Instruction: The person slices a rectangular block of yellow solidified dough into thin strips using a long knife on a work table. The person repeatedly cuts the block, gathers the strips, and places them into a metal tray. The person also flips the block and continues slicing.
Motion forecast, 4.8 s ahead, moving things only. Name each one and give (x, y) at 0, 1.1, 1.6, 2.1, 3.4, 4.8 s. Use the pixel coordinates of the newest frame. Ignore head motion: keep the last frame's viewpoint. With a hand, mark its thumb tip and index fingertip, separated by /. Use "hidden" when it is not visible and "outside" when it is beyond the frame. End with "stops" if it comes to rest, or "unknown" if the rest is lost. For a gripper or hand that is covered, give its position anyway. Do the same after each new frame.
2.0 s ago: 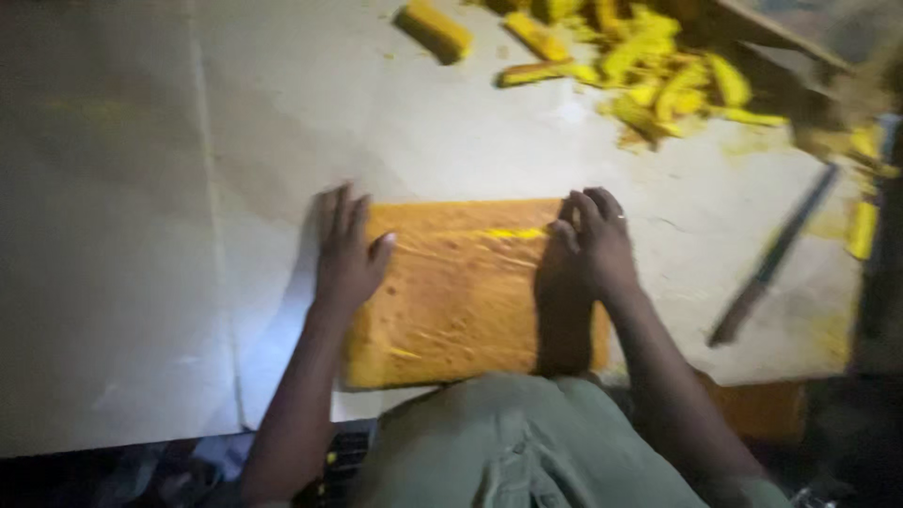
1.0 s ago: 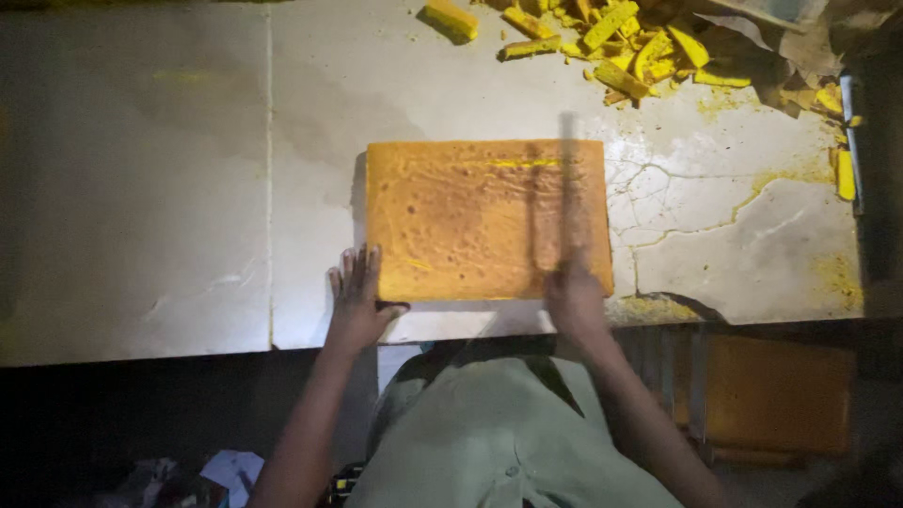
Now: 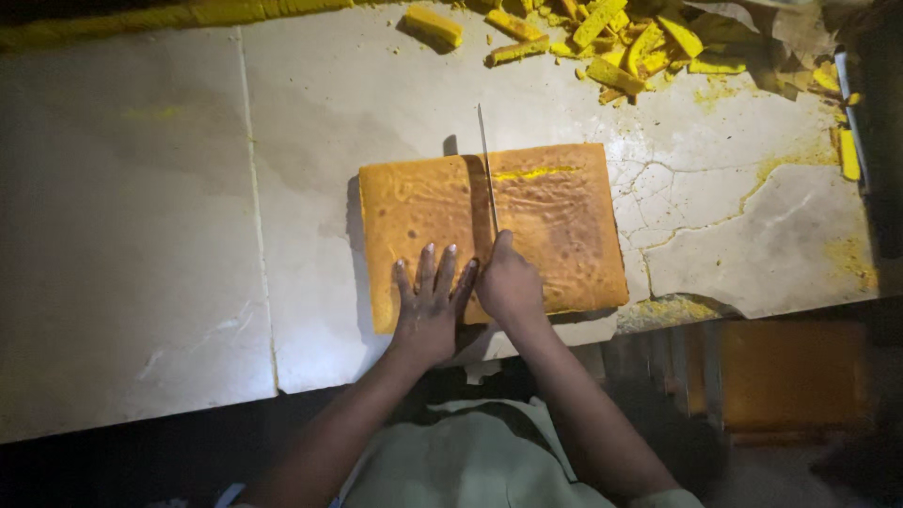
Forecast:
long knife: (490, 190) (515, 351) (454, 218) (418, 171) (446, 351) (559, 152)
left hand: (469, 314)/(471, 260) (483, 318)/(474, 255) (427, 337)/(397, 267) (412, 332)/(397, 275) (425, 326)/(398, 257) (530, 309)/(541, 251)
right hand: (482, 267)/(503, 249) (528, 388)/(533, 363) (475, 287)/(488, 251) (437, 259)/(451, 235) (458, 381)/(469, 349) (548, 219)/(553, 194)

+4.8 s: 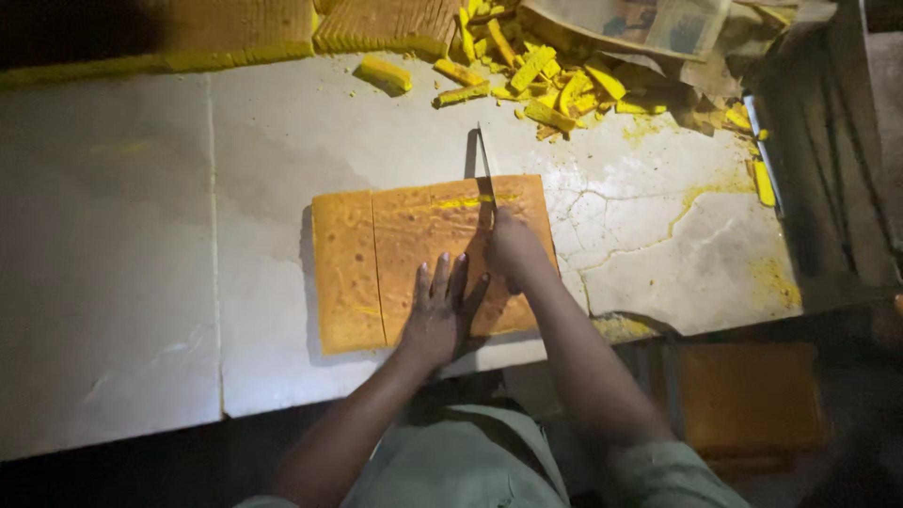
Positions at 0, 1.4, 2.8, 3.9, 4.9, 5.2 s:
long knife: (490, 183) (623, 367) (569, 366) (493, 339) (500, 324) (428, 265)
large yellow dough slab with brown crust: (435, 262) (564, 233) (671, 214) stops
narrow yellow dough block: (348, 271) (468, 251) (398, 276) (411, 339) (383, 272) (380, 266)
left hand: (476, 332)/(484, 276) (498, 289)/(481, 229) (452, 313)/(450, 237) (487, 326)/(474, 282) (395, 223)/(383, 188) (373, 319)/(362, 272)
right hand: (493, 246)/(498, 223) (562, 413)/(589, 408) (559, 439)/(571, 417) (511, 431)/(516, 397) (510, 406)/(524, 383) (439, 332)/(450, 307)

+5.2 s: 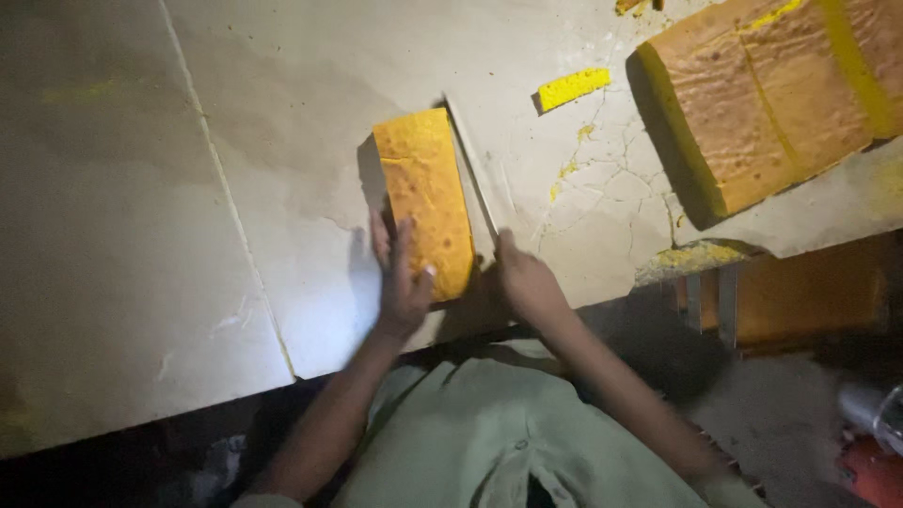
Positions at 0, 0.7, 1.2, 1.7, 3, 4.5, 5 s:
long knife: (477, 190) (461, 167) (490, 287) (524, 253) (573, 231) (546, 236) (544, 225)
narrow yellow dough block: (426, 205) (427, 199) (427, 199) (412, 173) (479, 278) (475, 286) (475, 286)
left hand: (423, 261)/(405, 213) (443, 263)/(441, 228) (454, 257)/(435, 215) (430, 254)/(448, 233) (520, 297)/(519, 226) (546, 254)/(527, 220) (540, 252)/(522, 216)
right hand: (497, 267)/(506, 238) (474, 256)/(484, 229) (505, 350)/(509, 342) (531, 327)/(542, 309) (596, 303)/(603, 287) (573, 332)/(578, 289) (563, 324)/(576, 283)

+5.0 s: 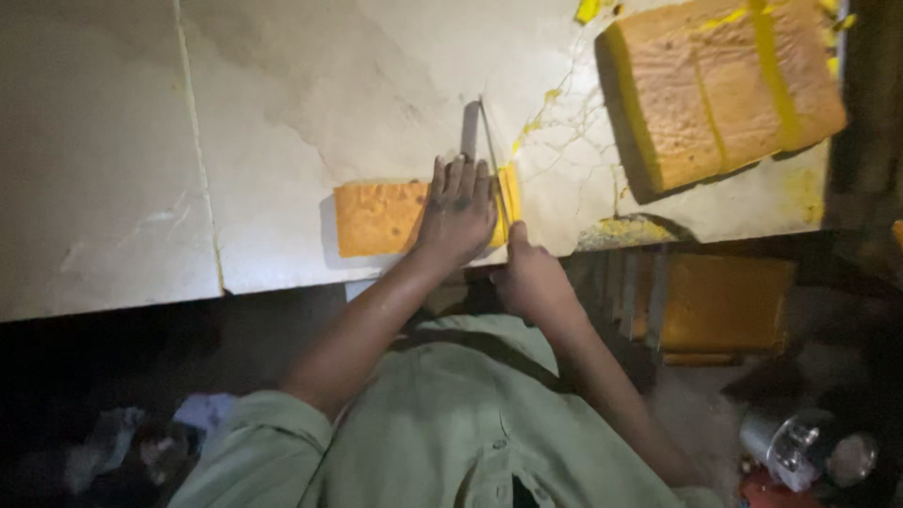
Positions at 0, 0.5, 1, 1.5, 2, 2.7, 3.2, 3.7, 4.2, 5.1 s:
long knife: (499, 183) (511, 264) (485, 180) (487, 181) (490, 237) (480, 229) (497, 270) (461, 175) (464, 173) (461, 228)
left hand: (492, 201)/(480, 163) (490, 208)/(481, 176) (484, 205)/(470, 164) (478, 202)/(466, 160) (479, 211)/(464, 167) (471, 209)/(455, 165) (466, 211)/(450, 165) (457, 202)/(442, 158) (452, 202)/(437, 157) (444, 208)/(429, 162)
right hand: (504, 281)/(521, 245) (523, 349)/(530, 315) (485, 282)/(505, 236) (495, 274)/(508, 242) (500, 321)/(509, 283) (499, 291)/(498, 290) (507, 336)/(511, 315) (467, 286)/(486, 239) (463, 275)/(484, 228) (473, 322)/(486, 270)

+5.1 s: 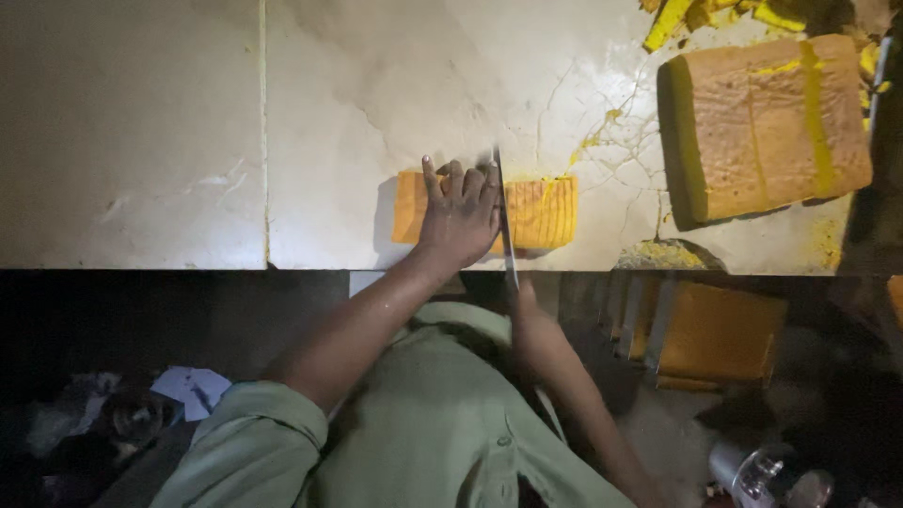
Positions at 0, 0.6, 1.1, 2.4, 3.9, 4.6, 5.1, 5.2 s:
long knife: (506, 233) (498, 195) (493, 172) (480, 183) (467, 169) (457, 161) (459, 210) (458, 177)
left hand: (496, 211)/(488, 164) (493, 206)/(483, 160) (484, 202)/(476, 155) (469, 197)/(462, 153) (457, 204)/(452, 157) (449, 201)/(443, 153) stops
right hand: (508, 327)/(526, 277) (479, 300)/(509, 251) (480, 268)/(501, 232) (468, 270)/(495, 225) (459, 268)/(477, 228) (451, 265)/(473, 217) (456, 297)/(474, 260) (452, 274)/(474, 233)

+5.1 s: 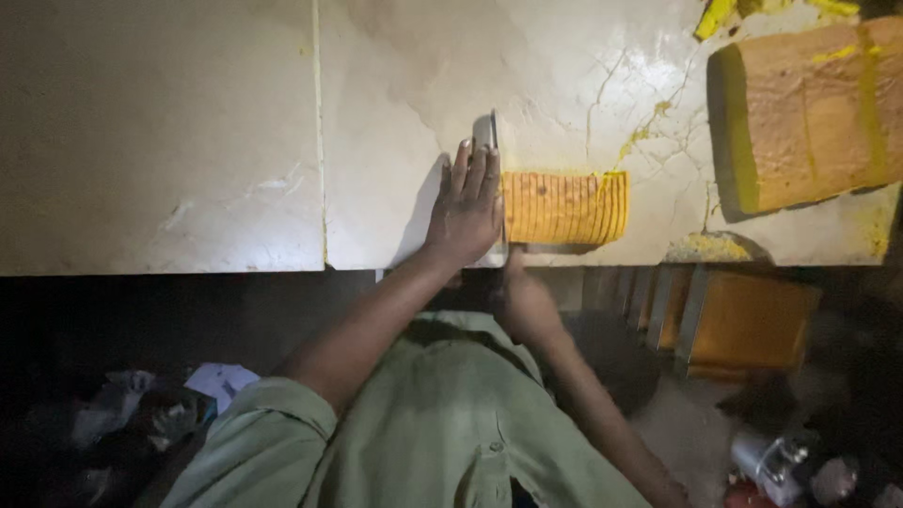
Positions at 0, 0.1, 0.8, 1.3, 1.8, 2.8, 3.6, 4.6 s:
long knife: (502, 205) (503, 172) (496, 159) (490, 219) (504, 271) (480, 169) (479, 152) (484, 154)
left hand: (497, 200)/(489, 152) (494, 197)/(488, 151) (483, 196)/(481, 149) (484, 198)/(473, 148) (480, 202)/(475, 151) (467, 194)/(464, 145) (454, 195)/(443, 149) (432, 190)/(414, 149)
right hand: (501, 292)/(518, 255) (498, 269)/(518, 228) (492, 262)/(507, 227) (497, 302)/(510, 265) (497, 346)/(511, 338) (471, 262)/(492, 214) (467, 249)/(483, 224) (459, 265)/(483, 237)

